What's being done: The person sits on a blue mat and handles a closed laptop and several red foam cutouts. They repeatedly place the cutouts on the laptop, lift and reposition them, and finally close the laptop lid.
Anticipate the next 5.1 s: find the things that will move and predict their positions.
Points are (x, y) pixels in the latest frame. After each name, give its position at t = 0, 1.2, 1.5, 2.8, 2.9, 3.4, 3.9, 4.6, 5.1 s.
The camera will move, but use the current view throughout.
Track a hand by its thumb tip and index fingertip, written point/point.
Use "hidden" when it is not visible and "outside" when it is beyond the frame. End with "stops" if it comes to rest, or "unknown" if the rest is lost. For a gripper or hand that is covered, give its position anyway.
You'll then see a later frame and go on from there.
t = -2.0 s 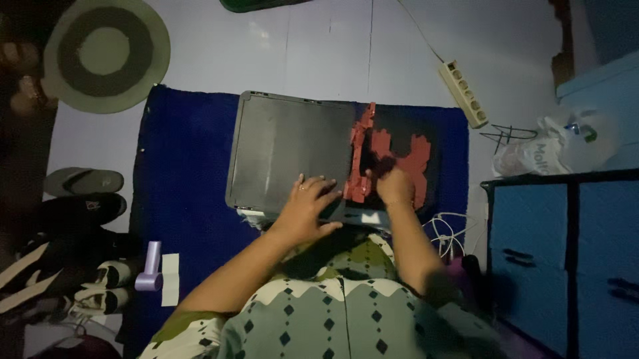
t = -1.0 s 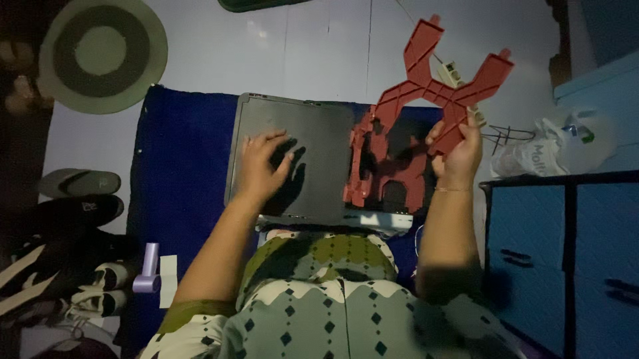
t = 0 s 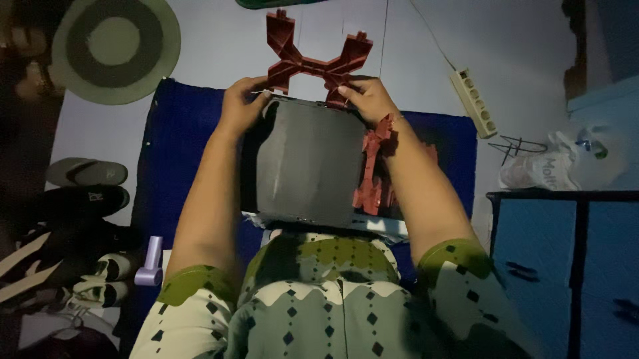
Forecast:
red X-shaped plastic support: (315, 67) (301, 74) (302, 74) (303, 80) (300, 79) (296, 80) (297, 82) stops
left hand: (269, 93)/(268, 80) (264, 91)/(260, 81) (263, 90)/(259, 79) (267, 116)/(257, 99) (303, 144)/(303, 125) (313, 107)/(312, 98) (309, 110)/(311, 97) (309, 110)/(311, 104) (240, 119)/(227, 112)
right hand: (339, 88)/(337, 88) (332, 97)/(337, 96) (332, 98)/(336, 93) (331, 105)/(336, 92) (329, 103)/(338, 95) (334, 105)/(329, 94) (333, 104)/(330, 96) (340, 102)/(342, 105) (331, 113)/(334, 102)

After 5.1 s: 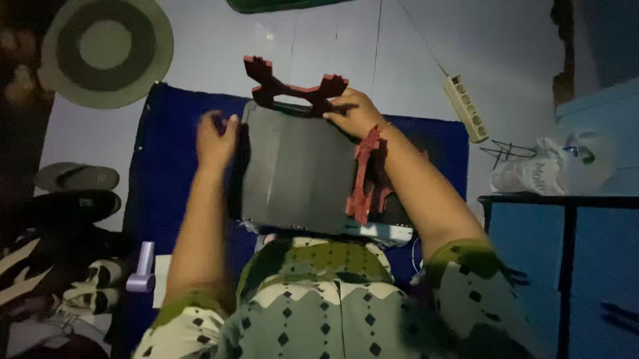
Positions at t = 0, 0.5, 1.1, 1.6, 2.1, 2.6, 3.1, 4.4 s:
dark grey plastic shelf rack with red supports: (296, 170) (294, 163) (283, 130) (283, 141) (289, 147) (288, 149) (291, 149) (294, 155)
red X-shaped plastic support: (296, 91) (304, 85) (318, 177) (347, 186) (357, 195) stops
left hand: (234, 124)/(222, 117) (246, 110)/(241, 92) (240, 162)/(228, 144) (276, 211)/(270, 195) (308, 179)/(296, 160) (309, 162)/(322, 130) (316, 162)/(323, 131) (299, 163)/(303, 127)
right hand: (326, 118)/(328, 108) (344, 108)/(340, 111) (348, 140)/(335, 130) (347, 152)/(343, 137) (341, 150)/(341, 147) (337, 150)/(342, 156) (334, 147)/(342, 157) (332, 170)/(343, 142)

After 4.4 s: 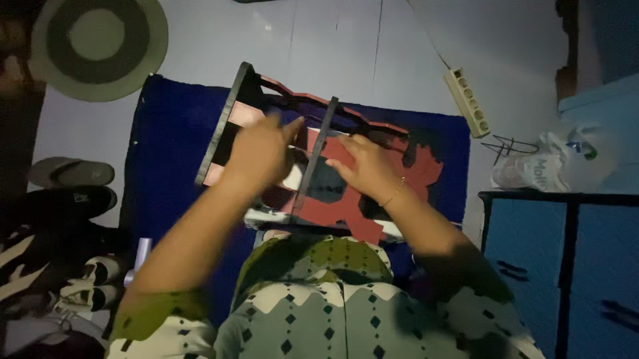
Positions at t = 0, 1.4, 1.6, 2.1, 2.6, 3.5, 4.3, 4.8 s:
dark grey plastic shelf rack with red supports: (290, 148) (293, 147) (292, 145) (294, 139) (293, 141) (286, 133) (284, 133) (281, 128)
red X-shaped plastic support: (352, 192) (362, 173) (364, 174) (366, 168) (365, 169) (363, 146) (359, 142) (354, 141)
left hand: (294, 156)/(299, 119) (295, 181)/(300, 148) (312, 232)/(309, 168) (305, 208)/(309, 163) (295, 224)/(306, 163) (313, 211)/(298, 179) (308, 214)/(305, 148) (311, 200)/(298, 141)
right hand: (328, 163)/(340, 135) (326, 230)/(327, 186) (317, 227)/(316, 189) (328, 221)/(322, 192) (318, 218)/(318, 189) (334, 200)/(331, 174) (327, 200)/(322, 172) (319, 202)/(320, 166)

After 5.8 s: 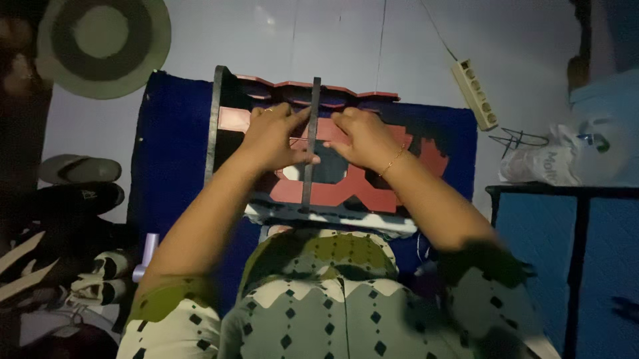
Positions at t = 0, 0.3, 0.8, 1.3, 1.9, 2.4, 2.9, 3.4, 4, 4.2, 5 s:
dark grey plastic shelf rack with red supports: (288, 140) (287, 140) (286, 139) (327, 144) (302, 148) (305, 154) stops
red X-shaped plastic support: (356, 170) (351, 169) hidden (256, 125) (223, 139) (240, 156) stops
red X-shaped plastic support: (427, 163) (427, 163) (427, 163) (427, 163) (427, 163) (412, 159) (411, 165) (414, 199) (399, 169) (410, 175) (389, 166)
left hand: (314, 165)/(309, 110) (314, 164)/(308, 110) (294, 140)/(291, 90) (263, 132)/(264, 94) (233, 136)/(232, 113) (197, 139)/(195, 124) (65, 211)/(35, 226) (361, 191)/(361, 165) (362, 180)/(357, 170) (329, 231)/(338, 172) (321, 214)/(337, 167)
right hand: (328, 147)/(333, 119) (325, 146)/(330, 118) (443, 112)/(453, 95) (381, 151)/(403, 121) (342, 143)/(367, 110) (388, 149)/(401, 149) (378, 172)/(401, 159) (444, 193)/(419, 189) (371, 186)/(362, 181) (377, 185)/(365, 182) (367, 180)/(360, 180)

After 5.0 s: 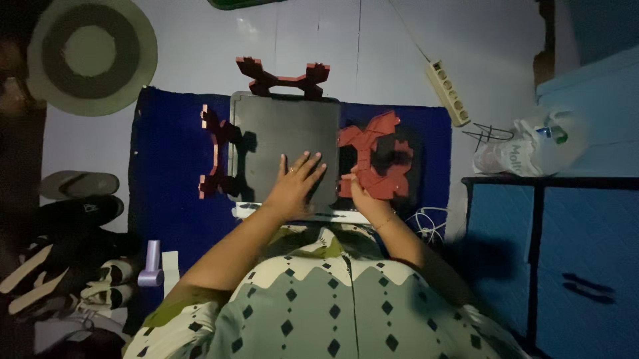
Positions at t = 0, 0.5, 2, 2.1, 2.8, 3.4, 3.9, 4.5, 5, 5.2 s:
red X-shaped plastic support: (217, 154) (217, 154) (217, 154) (217, 154) (217, 154) (217, 154) (217, 154) (230, 154) stops
red X-shaped plastic support: (365, 158) (355, 154) (351, 156) (350, 155) (353, 146) (350, 160) (352, 159) (347, 163) (351, 155) (351, 155)
left hand: (312, 213)/(324, 167) (341, 151)/(342, 121) (305, 203)/(327, 167) (306, 203)/(326, 166) (313, 190)/(331, 161) (309, 199)/(328, 164) (247, 193)/(183, 180) (235, 182)/(233, 178) (214, 185)/(213, 154) (219, 153)/(212, 117)
right hand: (355, 178)/(348, 178) (333, 180)/(346, 160) (352, 146)/(349, 137) (346, 145)/(345, 135) (344, 198)/(347, 176) (339, 198)/(335, 182) (334, 207)/(359, 158) (337, 187)/(337, 194) (361, 200)/(368, 154) (359, 159)/(366, 120)

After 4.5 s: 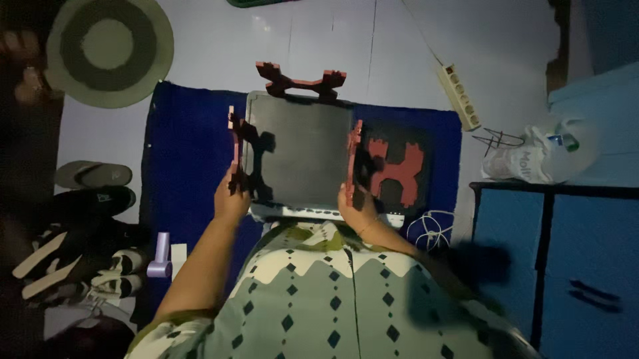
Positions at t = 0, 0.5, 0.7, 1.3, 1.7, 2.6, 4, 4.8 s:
stack of red X-shaped plastic supports: (395, 173) (395, 173) (395, 173) (395, 173) (395, 173) (419, 181) (477, 153) (411, 177)
dark grey square shelf panel: (394, 169) (394, 169) (394, 169) (394, 169) (394, 169) (409, 173) (420, 122) (271, 95)
left hand: (241, 179)/(239, 176) (220, 182)/(221, 151) (227, 150)/(221, 115) (242, 146)/(244, 136) (248, 214)/(242, 211) (373, 211)/(375, 195) (354, 187)/(343, 143) (200, 167)/(195, 129)
right hand: (342, 188)/(343, 195) (366, 202)/(375, 156) (366, 161)/(374, 123) (355, 153)/(356, 140) (430, 170)/(442, 163) (443, 194)/(443, 191) (483, 173)/(506, 160) (397, 189)/(417, 182)

